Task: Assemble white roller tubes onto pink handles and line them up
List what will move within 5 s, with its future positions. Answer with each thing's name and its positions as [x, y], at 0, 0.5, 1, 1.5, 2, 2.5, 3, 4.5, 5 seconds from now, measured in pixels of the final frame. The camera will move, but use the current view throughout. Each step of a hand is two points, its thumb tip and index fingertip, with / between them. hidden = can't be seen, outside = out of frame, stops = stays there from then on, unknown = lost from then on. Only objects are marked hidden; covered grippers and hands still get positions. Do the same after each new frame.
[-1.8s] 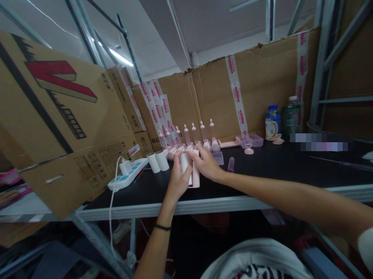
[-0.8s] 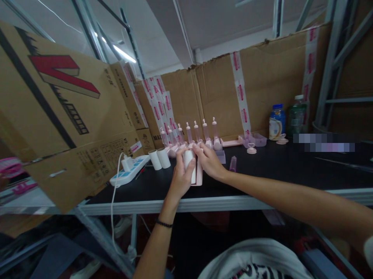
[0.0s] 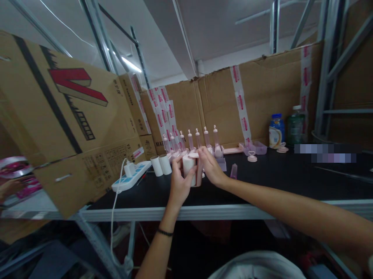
pink roller head with white roll: [192, 170] [197, 170] [235, 132] [245, 133] [243, 134] [199, 167] [195, 175] [183, 171] [183, 172]
translucent purple handle tube: [234, 171] [234, 171] [234, 171] [234, 171] [234, 171] [234, 171] [234, 171] [196, 164] [194, 165]
left hand: [195, 166]/[185, 157] [189, 164]/[187, 157] [180, 162]/[181, 159] [181, 161]/[181, 159] [181, 162]/[181, 159] [200, 169]/[190, 155] [200, 170]/[192, 166] [183, 162]/[180, 158] [185, 163]/[180, 157]
right hand: [199, 152]/[198, 158] [192, 154]/[188, 160] [256, 120]/[240, 121] [267, 124]/[251, 124] [263, 122]/[244, 126] [199, 146]/[190, 158] [216, 147]/[225, 153] [201, 168]/[201, 163] [200, 170]/[201, 165]

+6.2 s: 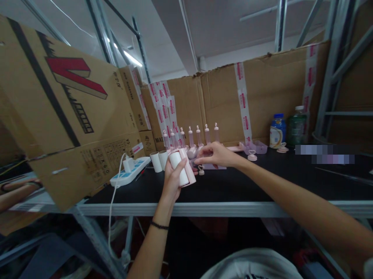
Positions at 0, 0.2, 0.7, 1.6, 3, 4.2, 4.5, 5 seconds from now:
pink roller head with white roll: [182, 168] [185, 166] [193, 183] [175, 180] [156, 174] [155, 177] [155, 176] [157, 173]
translucent purple handle tube: [195, 161] [199, 155] [197, 157] [174, 155] [185, 164] [185, 165] [187, 164] [190, 162]
pink heart-loop cap: [202, 171] [202, 171] [200, 170] [198, 168] [191, 161] [191, 162] [191, 162] [193, 159]
left hand: [188, 159]/[181, 153] [186, 159]/[182, 152] [198, 168]/[194, 159] [177, 157]/[176, 153] [190, 167]/[186, 169] [189, 168]/[186, 167] [190, 167]/[188, 163] [190, 165]/[188, 162]
right hand: [195, 163]/[198, 162] [197, 153]/[201, 147] [192, 159]/[199, 154] [197, 165]/[199, 164] [191, 159]/[193, 164] [190, 160]/[194, 167] [190, 157]/[197, 167] [190, 154]/[198, 164]

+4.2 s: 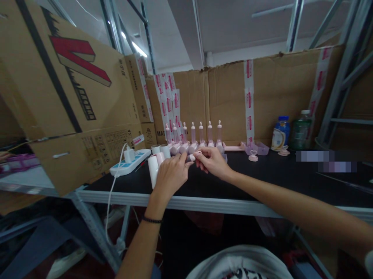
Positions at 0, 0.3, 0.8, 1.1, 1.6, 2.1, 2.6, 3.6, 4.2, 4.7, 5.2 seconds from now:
pink roller head with white roll: [156, 168] [156, 167] [159, 164] [159, 165] [185, 158] [213, 150] [213, 147] [214, 151] [214, 154] [214, 156] [199, 157]
translucent purple handle tube: [188, 159] [189, 158] [190, 156] [190, 154] [196, 142] [214, 132] [214, 130] [214, 133] [214, 137] [214, 140] [197, 141]
pink heart-loop cap: [193, 157] [194, 156] [196, 153] [196, 151] [205, 129] [214, 119] [214, 117] [214, 122] [214, 124] [214, 129] [196, 130]
translucent purple roller cover: [224, 157] [224, 157] [224, 157] [224, 157] [224, 157] [224, 157] [224, 157] [224, 157] [224, 157] [215, 161] [198, 161]
left hand: [191, 163]/[187, 161] [191, 162]/[190, 158] [192, 159]/[189, 156] [193, 157]/[190, 151] [172, 152]/[172, 141] [164, 151]/[163, 145] [164, 151]/[164, 146] stops
right hand: [192, 154]/[196, 161] [192, 151]/[198, 162] [193, 148]/[200, 159] [195, 143]/[198, 153] [204, 122]/[208, 131] [212, 114]/[218, 121] [212, 114]/[217, 120] [211, 118]/[216, 123] [211, 121]/[216, 126] [211, 127]/[218, 132] [191, 124]/[199, 132]

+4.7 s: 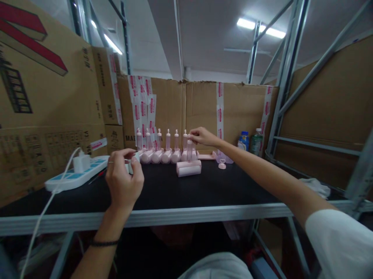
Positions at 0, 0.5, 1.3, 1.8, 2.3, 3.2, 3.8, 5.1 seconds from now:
pink roller head with white roll: [189, 167] [172, 167] [151, 164] [156, 160] stops
translucent purple handle tube: [189, 151] [172, 151] [152, 148] [154, 146] stops
pink heart-loop cap: [190, 140] [172, 140] [152, 137] stops
translucent purple roller cover: [189, 171] [174, 171] [150, 167] [163, 164] stops
white roller tube: [124, 160] [124, 160] [124, 160] [124, 160] [129, 162] [115, 167] [143, 174] [152, 176]
pink round end disc: [222, 167] [222, 167] [222, 167] [222, 167] [222, 167] [223, 166] [180, 176] [180, 176]
pink round end disc: hidden hidden hidden hidden hidden hidden [189, 169] [187, 178]
pink heart-loop cap: [222, 162] [222, 162] [222, 162] [222, 162] [222, 162] [222, 161] [190, 164] [205, 176]
left hand: [135, 159]/[136, 154] [136, 159]/[137, 155] [112, 165]/[112, 162] [118, 163]/[110, 156] [129, 156]/[120, 153] [115, 161]/[108, 159] [149, 169]/[144, 163] [158, 174]/[155, 168]
right hand: [187, 138]/[194, 143] [167, 133]/[175, 142] [146, 134]/[152, 140] [159, 115]/[168, 123] [213, 138]/[216, 140] [221, 166]/[224, 165] [188, 170]/[190, 167] [201, 176]/[203, 178]

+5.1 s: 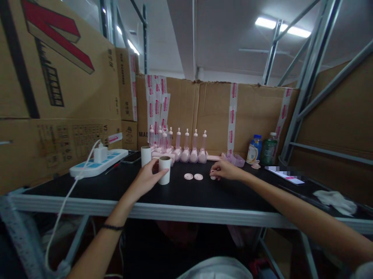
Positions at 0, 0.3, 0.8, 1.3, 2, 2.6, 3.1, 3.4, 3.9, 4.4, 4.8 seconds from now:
pink heart-loop cap: [213, 176] [205, 175] [194, 174] stops
translucent purple roller cover: [231, 160] [231, 160] [231, 160] [231, 160] [232, 158] [231, 159] [227, 166] [222, 169] stops
right hand: [209, 175]/[211, 178] [202, 175]/[204, 177] [191, 175]/[192, 176] [190, 170]/[190, 170] [230, 150]/[230, 150] [226, 151]/[228, 154] [218, 152]/[217, 159] [220, 163]/[217, 162] [219, 171]/[215, 168] [217, 166]/[216, 164] [216, 157]/[217, 154]

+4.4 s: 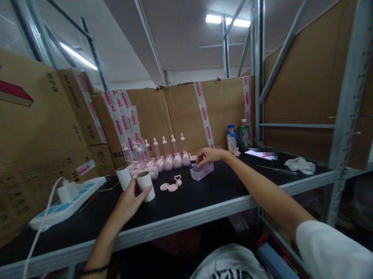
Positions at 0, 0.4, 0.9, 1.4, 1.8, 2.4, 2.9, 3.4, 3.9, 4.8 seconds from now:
translucent purple handle tube: hidden [196, 159] [195, 160] [196, 158] [197, 160] [199, 161] [206, 164] stops
right hand: [199, 168]/[199, 166] [196, 160]/[197, 156] [195, 164]/[191, 160] [195, 153]/[194, 153] [197, 156]/[197, 155] [201, 155]/[200, 154] [209, 157]/[207, 156] [210, 160]/[209, 160] stops

